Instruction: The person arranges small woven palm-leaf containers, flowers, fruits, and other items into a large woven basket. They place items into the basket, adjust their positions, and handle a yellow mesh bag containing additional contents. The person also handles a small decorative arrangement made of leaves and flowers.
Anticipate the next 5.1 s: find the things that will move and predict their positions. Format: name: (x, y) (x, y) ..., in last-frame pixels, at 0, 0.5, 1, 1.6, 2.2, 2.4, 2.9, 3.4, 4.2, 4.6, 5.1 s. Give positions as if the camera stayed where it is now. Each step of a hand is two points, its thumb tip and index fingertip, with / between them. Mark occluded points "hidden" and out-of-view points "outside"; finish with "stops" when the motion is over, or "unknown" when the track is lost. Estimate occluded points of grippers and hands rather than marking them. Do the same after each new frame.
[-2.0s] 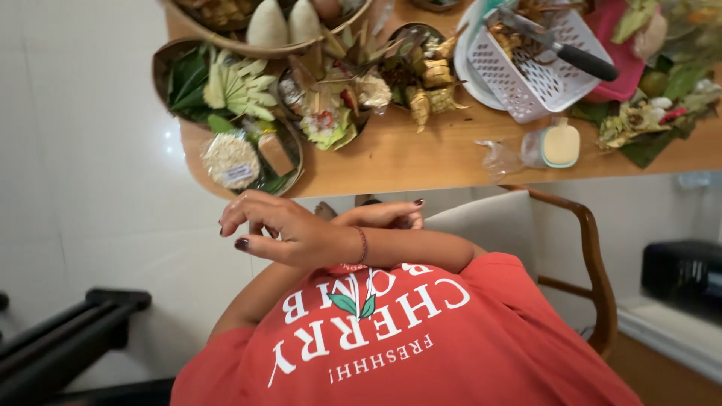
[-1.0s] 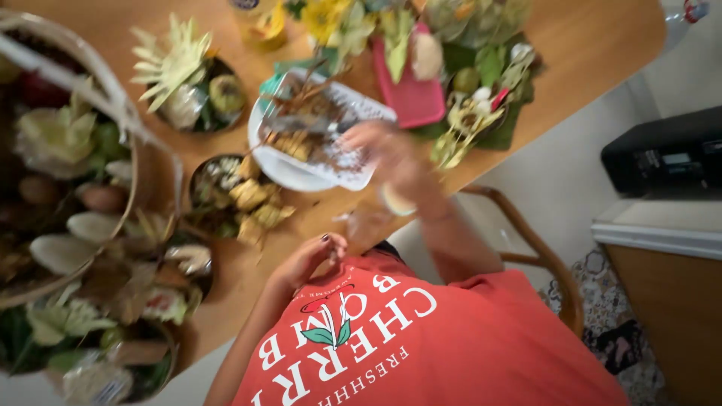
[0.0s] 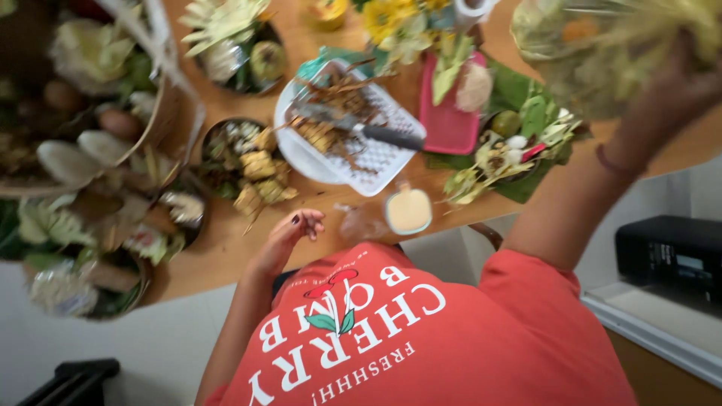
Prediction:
yellow plastic bag: (592, 51) (325, 256) (220, 265) (219, 268) (225, 263) (229, 264) (229, 265) (219, 276) (238, 269) (218, 275) (209, 273)
left hand: (300, 215)/(321, 217) (186, 305)/(207, 292) (191, 316)/(164, 290) (225, 299)/(216, 296) (200, 308)/(197, 310) (192, 312)/(188, 315) (210, 308)/(204, 300) (172, 302)/(182, 300) (168, 317)/(169, 286) (112, 347)/(131, 324) (86, 363)/(107, 315)
right hand: (685, 25)/(711, 19) (359, 241)/(373, 230) (225, 289)/(212, 266) (216, 316)/(202, 283) (240, 278)/(234, 275) (264, 252)/(253, 253) (266, 252)/(251, 249) (227, 288)/(212, 294) (260, 323)/(235, 272) (235, 300)/(224, 285) (219, 271)/(212, 251)

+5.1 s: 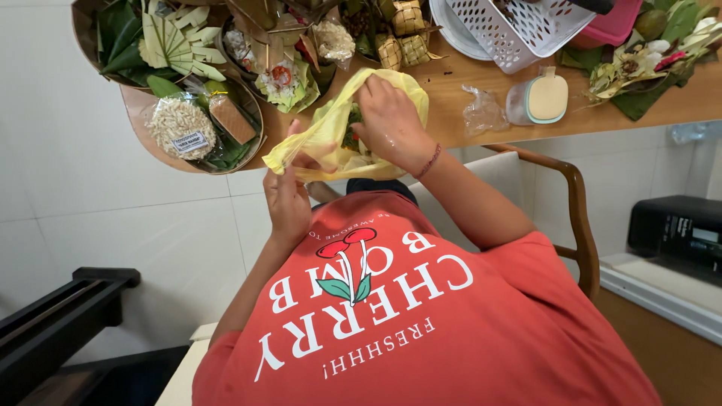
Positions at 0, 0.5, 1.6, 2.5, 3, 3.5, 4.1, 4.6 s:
yellow plastic bag: (347, 130) (335, 137) (334, 133) (352, 122) (333, 111) (333, 104) (344, 119) (359, 144)
small flower offering with orange and pink petals: hidden hidden (320, 65) outside hidden hidden hidden outside
left hand: (285, 161)/(293, 124) (272, 169)/(265, 131) (281, 141)/(241, 108) (301, 132)/(284, 92) (276, 128)/(273, 88) (275, 121)/(276, 83) (327, 141)/(339, 95) (420, 189)/(436, 146)
right hand: (358, 129)/(365, 99) (347, 151)/(349, 112) (340, 85)/(337, 61) outside unknown

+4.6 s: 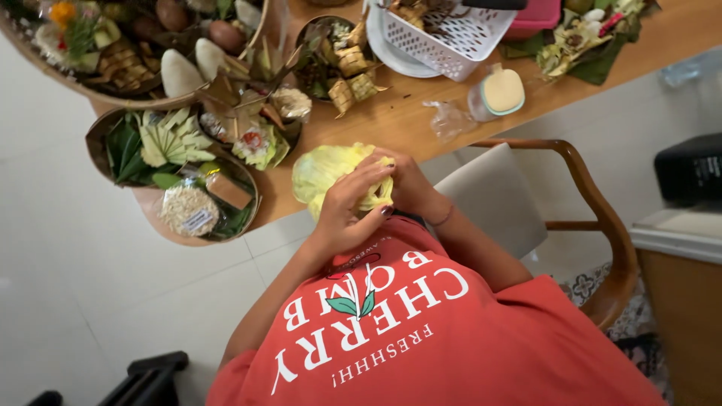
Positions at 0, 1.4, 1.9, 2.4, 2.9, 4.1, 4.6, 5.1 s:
yellow plastic bag: (338, 180) outside outside outside hidden outside outside outside
left hand: (390, 206)/(393, 167) outside outside (459, 65)/(446, 31) (289, 184)/(266, 164) outside outside outside
right hand: (373, 190)/(366, 167) outside outside (464, 22)/outside (291, 152)/(283, 138) outside outside outside

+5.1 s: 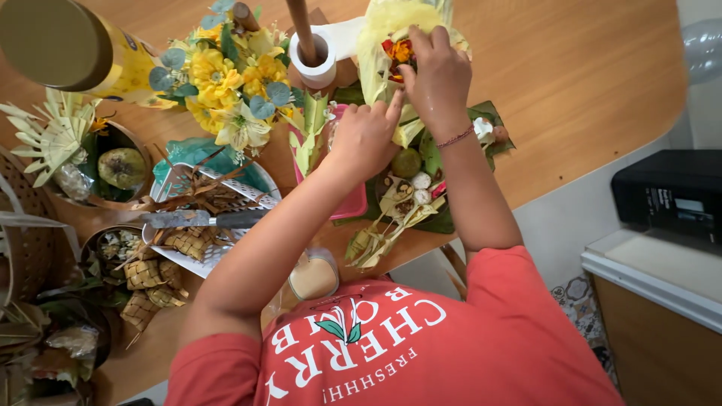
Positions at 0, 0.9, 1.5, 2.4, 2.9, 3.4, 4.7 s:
small flower offering with blue, red and orange petals: (397, 59) (389, 83) (388, 81) (422, 63) (360, 131) (169, 284) outside
left hand: (395, 141)/(401, 91) (370, 125)/(373, 124) (379, 122)/(381, 125) (373, 147)/(367, 127) (358, 208)/(335, 169) (170, 355)/(165, 350) outside
right hand: (402, 68)/(415, 34) (404, 89)/(407, 78) (409, 83)/(404, 90) (426, 64)/(431, 47) (354, 142)/(360, 107) (126, 326)/(137, 290) outside

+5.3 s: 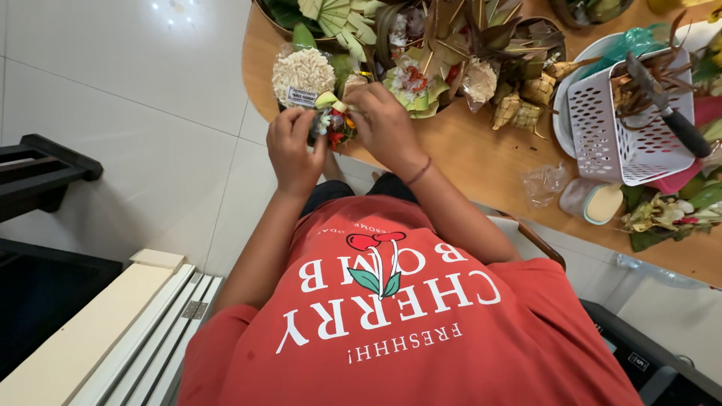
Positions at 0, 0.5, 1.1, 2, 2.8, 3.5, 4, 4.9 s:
left hand: (322, 131)/(313, 114) (336, 134)/(317, 107) (327, 125)/(281, 90) (335, 125)/(313, 107) (326, 122)/(309, 106) (326, 122)/(309, 104) (331, 121)/(309, 104) (342, 133)/(292, 98)
right hand: (349, 111)/(347, 103) (364, 112)/(356, 109) (365, 127)/(367, 114) (353, 142)/(348, 134) (340, 124)/(341, 120) (349, 140)/(350, 137) (341, 112)/(348, 111) (373, 137)/(373, 127)

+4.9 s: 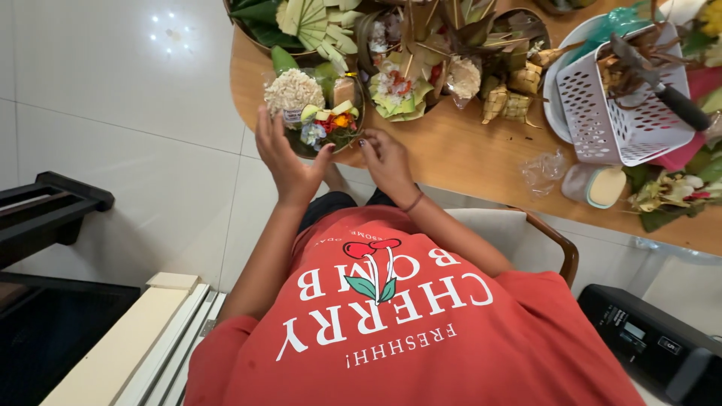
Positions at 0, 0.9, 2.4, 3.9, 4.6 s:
small flower offering with blue, red and orange petals: (327, 126) (328, 137) outside outside hidden
round woven tray with packaged rice cracker and snacks: (316, 107) (314, 122) outside outside outside
round woven tray with green leaves and palm-leaf fan: (284, 18) (284, 18) (284, 18) (284, 18) (278, 52)
left hand: (333, 141)/(280, 111) (270, 139)/(259, 128) outside outside (215, 25)/(218, 18)
right hand: (364, 141)/(365, 131) (362, 145)/(359, 131) outside outside (308, 72)/(319, 55)

